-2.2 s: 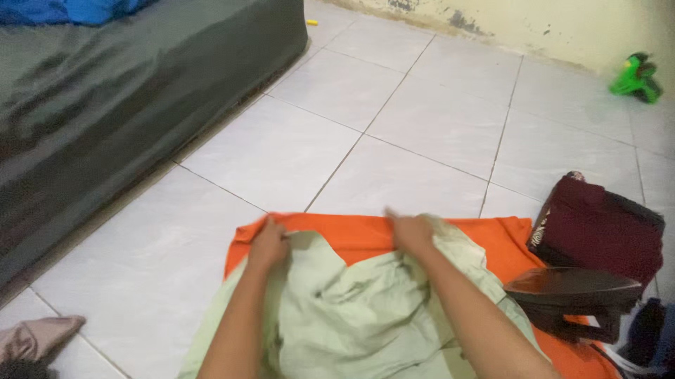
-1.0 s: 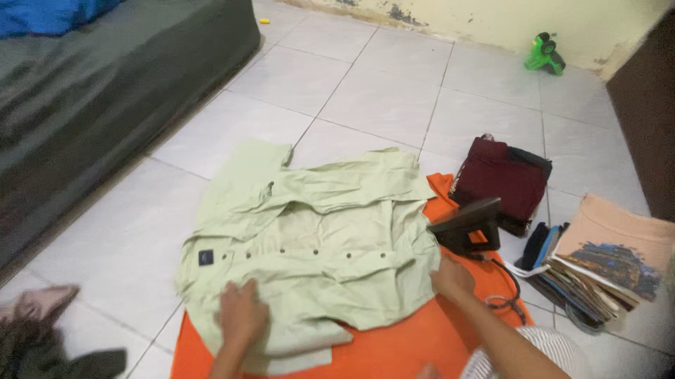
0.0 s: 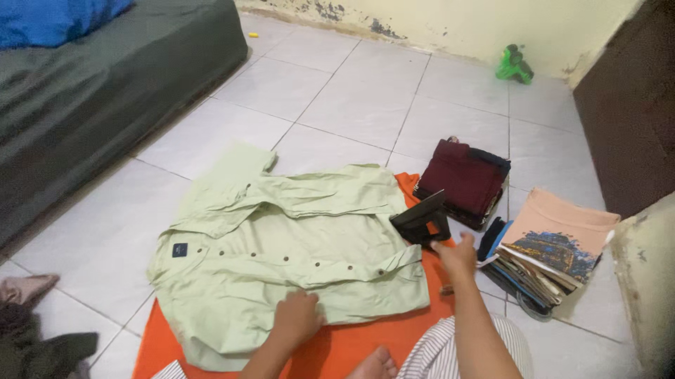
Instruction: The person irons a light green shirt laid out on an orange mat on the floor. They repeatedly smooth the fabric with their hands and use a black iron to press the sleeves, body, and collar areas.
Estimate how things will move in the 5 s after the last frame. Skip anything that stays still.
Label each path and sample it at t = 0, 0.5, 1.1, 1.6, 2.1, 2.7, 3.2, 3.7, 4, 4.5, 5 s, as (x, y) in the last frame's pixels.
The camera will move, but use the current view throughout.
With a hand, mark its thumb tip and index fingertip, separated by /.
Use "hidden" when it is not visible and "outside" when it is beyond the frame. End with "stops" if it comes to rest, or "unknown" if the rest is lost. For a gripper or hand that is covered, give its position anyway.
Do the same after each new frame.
light green button-up shirt: (285, 256) (279, 251) (285, 250) (285, 247) (283, 250) (291, 247) (298, 249) (297, 247) (307, 244) (282, 251) (298, 252)
black clothes iron: (422, 220) (462, 223) (454, 217) (455, 212) (457, 203) (456, 200) (379, 229) (328, 261) (331, 264) (312, 275) (312, 275)
left hand: (316, 317)/(314, 304) (348, 272)/(353, 261) (427, 296)/(426, 296) (416, 232)/(416, 225) (402, 224)/(400, 225) (398, 244)/(395, 232) (206, 271)/(198, 259) (191, 301)/(167, 314) (188, 296)/(189, 306) (201, 323)/(207, 324) (179, 342)/(177, 325)
right hand: (437, 242)/(453, 234) (465, 233)/(467, 235) (456, 231)/(459, 226) (456, 227)/(457, 225) (454, 224)/(457, 221) (454, 221)/(455, 220) (399, 244)/(398, 242) (367, 268)/(366, 265) (371, 268)/(369, 264) (338, 326)/(338, 320) (278, 378)/outside

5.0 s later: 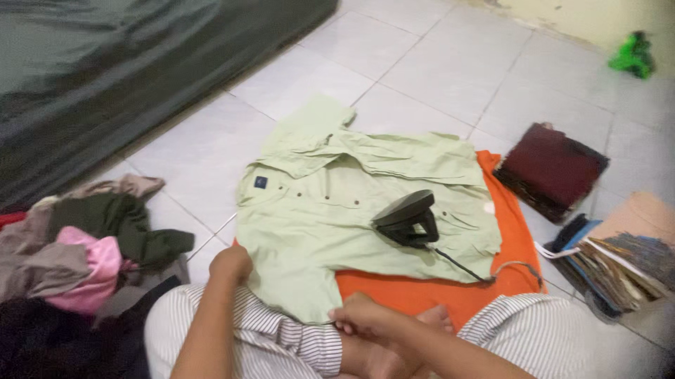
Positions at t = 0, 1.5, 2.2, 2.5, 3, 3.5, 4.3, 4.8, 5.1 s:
light green button-up shirt: (356, 208) (346, 204) (340, 207) (341, 207) (344, 202) (348, 201) (356, 206) (354, 202) (355, 200)
black clothes iron: (407, 220) (533, 165) (558, 164) (568, 161) (587, 150) (578, 146) (368, 211) (307, 198) (251, 189)
left hand: (242, 266)/(239, 253) (389, 195)/(386, 193) (467, 262)/(465, 262) (476, 287)/(463, 276) (471, 232)/(470, 233) (471, 207)/(477, 195) (243, 218)/(236, 213) (243, 212)/(234, 210) (243, 217)/(239, 218)
right hand: (329, 313)/(343, 326) (505, 209)/(505, 208) (523, 208)/(526, 207) (528, 207)/(531, 205) (534, 204)/(537, 204) (533, 202)/(536, 204) (375, 241)/(383, 228) (329, 224)/(346, 217) (273, 219)/(290, 209)

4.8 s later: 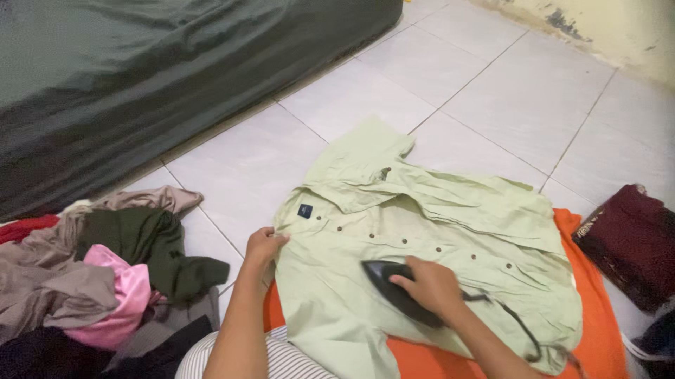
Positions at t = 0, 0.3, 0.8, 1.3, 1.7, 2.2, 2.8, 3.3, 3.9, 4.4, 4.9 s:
black clothes iron: (405, 292) (343, 267) (324, 258) (363, 271) (339, 269) (306, 257) (310, 272) (328, 289) (334, 249) (377, 261) (394, 291)
left hand: (290, 236)/(280, 231) (288, 241)/(284, 240) (275, 239)/(275, 243) (288, 250)/(274, 250) (289, 273)/(279, 270) (288, 295)/(277, 293) (256, 251)/(256, 247) (281, 238)/(268, 232) (283, 235)/(278, 230) (317, 222)/(316, 219) (344, 226)/(340, 221)
right hand: (390, 278)/(409, 271) (326, 261)/(347, 251) (309, 249)/(329, 238) (347, 249)/(371, 250) (320, 258)/(342, 249) (282, 248)/(304, 237) (290, 268)/(312, 258) (316, 292)/(335, 274) (320, 230)/(338, 225) (365, 239)/(385, 241) (386, 280)/(409, 280)

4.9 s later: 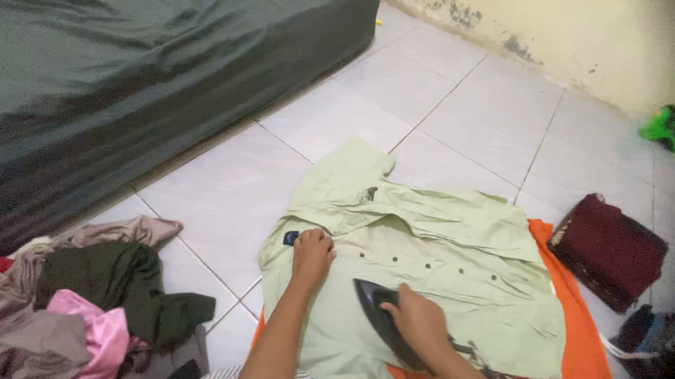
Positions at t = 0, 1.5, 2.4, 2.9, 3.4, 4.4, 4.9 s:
black clothes iron: (392, 319) (362, 292) (365, 281) (344, 287) (384, 303) (406, 313) (403, 315)
left hand: (336, 253)/(332, 248) (317, 239)/(314, 239) (306, 254)/(298, 250) (300, 251)/(293, 251) (296, 250)/(289, 250) (362, 249)/(360, 250) (366, 259)/(366, 257)
right hand: (384, 308)/(407, 305) (352, 266)/(370, 268) (355, 252)/(372, 256) (331, 264)/(349, 264) (373, 281)/(394, 280) (537, 287)/(537, 284) (409, 291)/(421, 281)

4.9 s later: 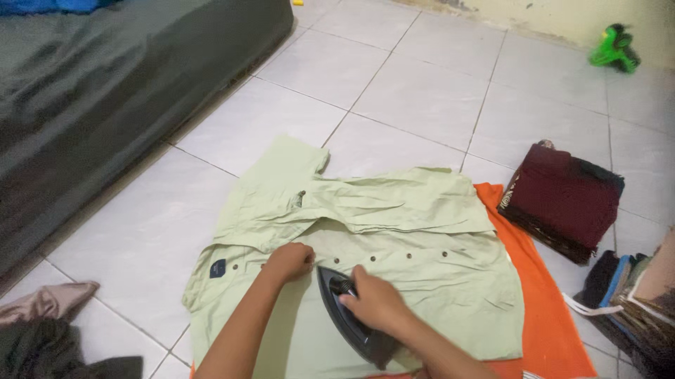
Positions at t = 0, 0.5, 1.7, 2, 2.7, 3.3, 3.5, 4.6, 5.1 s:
light green button-up shirt: (346, 263) (346, 260) (351, 262) (344, 263) (338, 277) stops
black clothes iron: (355, 315) (354, 311) (333, 295) (359, 303) (415, 334) (414, 337) (410, 339) (366, 300) (369, 303)
left hand: (309, 265)/(309, 262) (314, 263)/(307, 260) (244, 266)/(240, 262) (254, 252)/(255, 251) outside outside outside outside outside
right hand: (342, 298)/(356, 282) (338, 293)/(355, 289) (317, 271)/(333, 268) (342, 286)/(360, 280) (422, 334)/(415, 324) (420, 348)/(417, 332) (415, 353)/(412, 337) (360, 297)/(364, 291) (361, 303)/(365, 292)

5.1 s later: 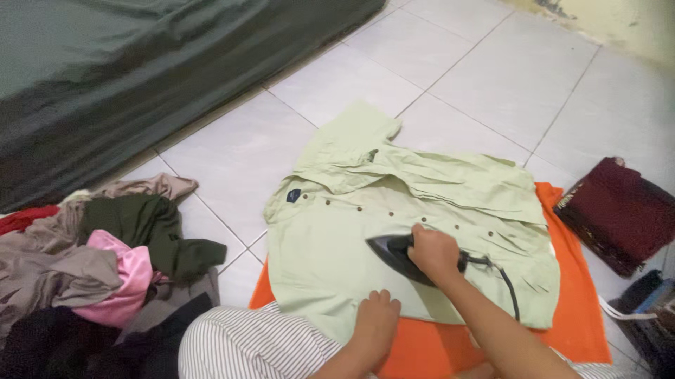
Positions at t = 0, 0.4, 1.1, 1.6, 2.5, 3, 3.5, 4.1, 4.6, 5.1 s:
light green button-up shirt: (397, 221) (395, 219) (390, 223) (389, 219) (385, 217) (390, 219) (389, 216) (385, 214) (386, 214) (380, 213)
black clothes iron: (411, 258) (350, 238) (494, 308) (484, 289) (460, 258) (438, 246) (471, 272) (412, 236) (485, 270) (482, 275)
left hand: (383, 325)/(389, 315) (381, 320)/(386, 312) (376, 312)/(378, 309) (419, 221)/(425, 217) (407, 218)/(402, 211) (412, 215)/(404, 210) (392, 215)/(385, 208) (381, 207)/(375, 205) (396, 199)/(395, 199) (431, 221)/(432, 216)
right hand: (413, 248)/(418, 240) (353, 226)/(355, 216) (505, 307)/(500, 295) (491, 288)/(492, 272) (451, 235)/(474, 240) (437, 218)/(455, 223) (464, 246)/(482, 250) (405, 211)/(423, 216) (479, 242)/(500, 251) (521, 225)/(525, 231)

